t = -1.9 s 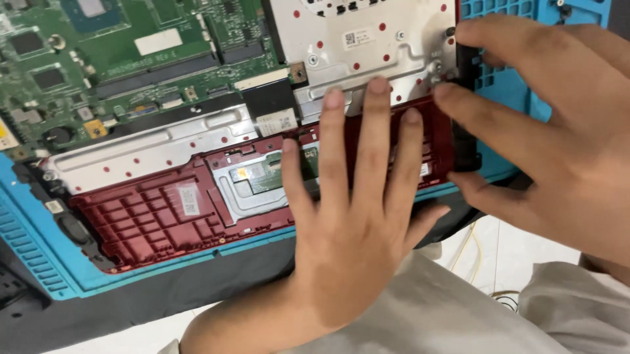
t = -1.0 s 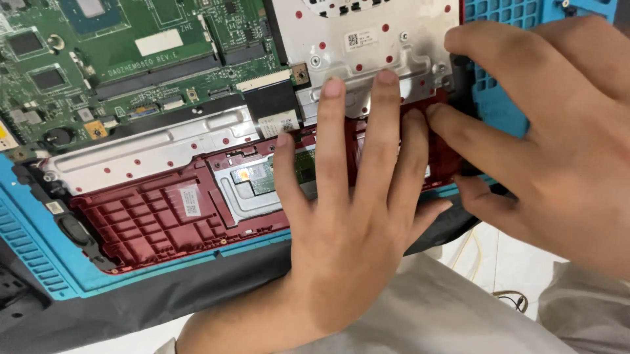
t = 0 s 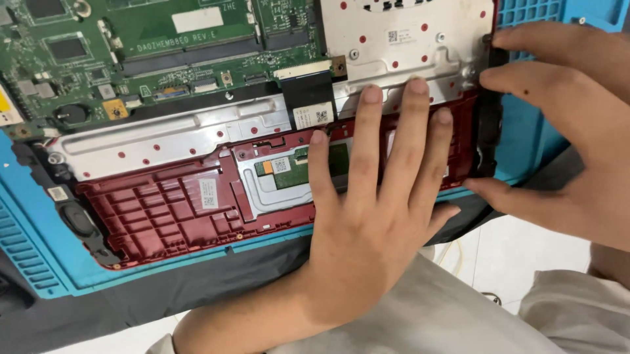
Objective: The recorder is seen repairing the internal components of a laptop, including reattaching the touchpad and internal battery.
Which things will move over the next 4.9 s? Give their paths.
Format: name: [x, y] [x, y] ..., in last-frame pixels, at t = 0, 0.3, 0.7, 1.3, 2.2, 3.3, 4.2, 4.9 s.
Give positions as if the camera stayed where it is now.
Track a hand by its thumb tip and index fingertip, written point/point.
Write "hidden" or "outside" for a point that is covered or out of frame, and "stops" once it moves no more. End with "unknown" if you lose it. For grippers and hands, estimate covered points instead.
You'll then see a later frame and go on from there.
left hand: [447, 205]/[438, 115] [449, 205]/[440, 111] [447, 206]/[439, 111] [448, 201]/[434, 117] [452, 202]/[438, 115] [455, 222]/[478, 134] [441, 266]/[459, 203] [353, 283]/[359, 233]
right hand: [489, 174]/[494, 71] [489, 178]/[499, 74] [485, 178]/[506, 83] [473, 177]/[502, 92] [475, 180]/[484, 99] [516, 137]/[506, 99] [516, 141]/[520, 96] [557, 146]/[576, 116]

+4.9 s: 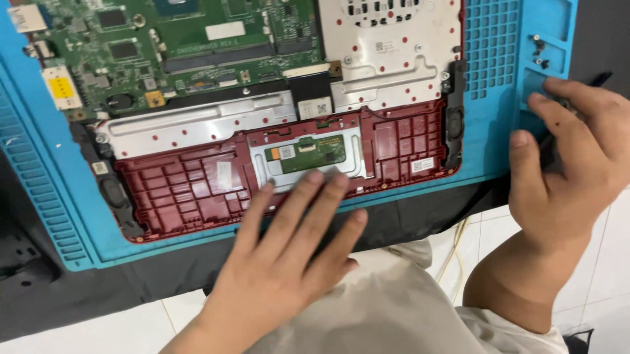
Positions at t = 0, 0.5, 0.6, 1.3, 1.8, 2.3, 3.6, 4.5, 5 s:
left hand: [351, 259]/[357, 211] [311, 219]/[280, 155] [312, 220]/[279, 157] [302, 225]/[267, 156] [188, 198]/[104, 138] [188, 201]/[95, 123] [181, 191]/[101, 123] [201, 196]/[116, 126] [199, 194]/[118, 128]
right hand: [524, 148]/[536, 121] [572, 144]/[610, 110] [559, 143]/[600, 109] [297, 205]/[313, 121] [275, 214]/[287, 151] [160, 182]/[122, 146] [174, 184]/[122, 121] [104, 119]/[58, 93] [118, 124]/[61, 89]

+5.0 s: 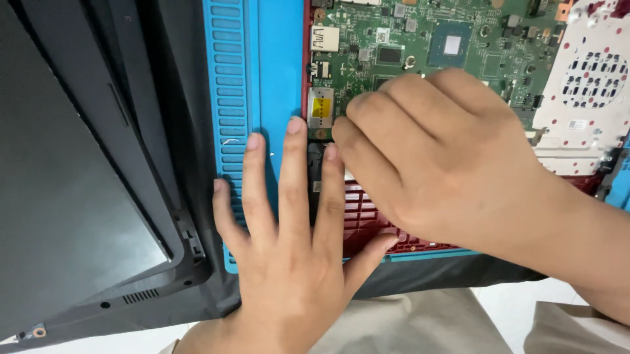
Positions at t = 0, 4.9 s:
left hand: [394, 228]/[327, 152] [381, 314]/[335, 252]

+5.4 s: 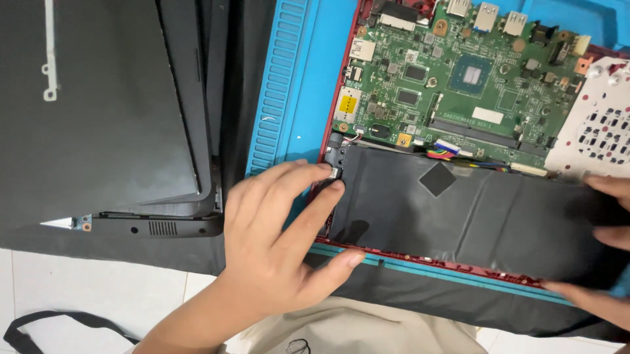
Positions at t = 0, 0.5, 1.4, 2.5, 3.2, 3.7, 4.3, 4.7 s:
flat black laptop battery: [472, 216] [463, 217] [440, 221] [449, 216] [447, 228] stops
left hand: [361, 250]/[334, 187] [372, 240]/[341, 186] [360, 244]/[342, 186] [431, 284]/[424, 224] [436, 257]/[428, 174] [437, 254]/[423, 173] [444, 251]/[422, 171] [411, 247]/[411, 201]
right hand: [550, 273]/[593, 210] [546, 281]/[575, 225] [609, 304]/outside [509, 290]/[539, 237] [456, 216]/[471, 160] [450, 212]/[466, 159] [459, 214]/[473, 159] [488, 190]/[493, 167]

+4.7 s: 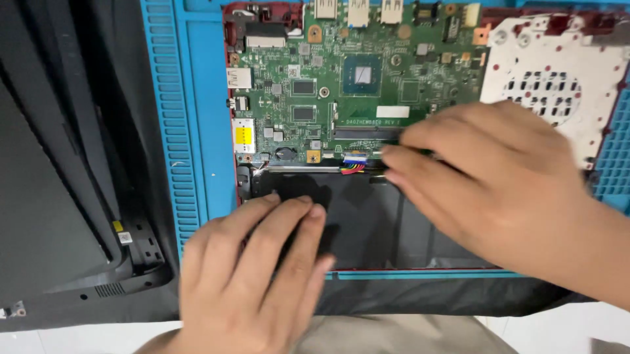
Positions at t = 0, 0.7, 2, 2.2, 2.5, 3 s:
left hand: [328, 257]/[315, 209] [329, 172]/[332, 143] [333, 162]/[337, 137] [331, 164]/[334, 138] [334, 162]/[336, 140] [352, 177]/[349, 101]
right hand: [406, 175]/[398, 152] [398, 173]/[379, 143] [383, 163]/[380, 145] [383, 161]/[379, 144] [384, 156]/[385, 145] [400, 182]/[408, 130]

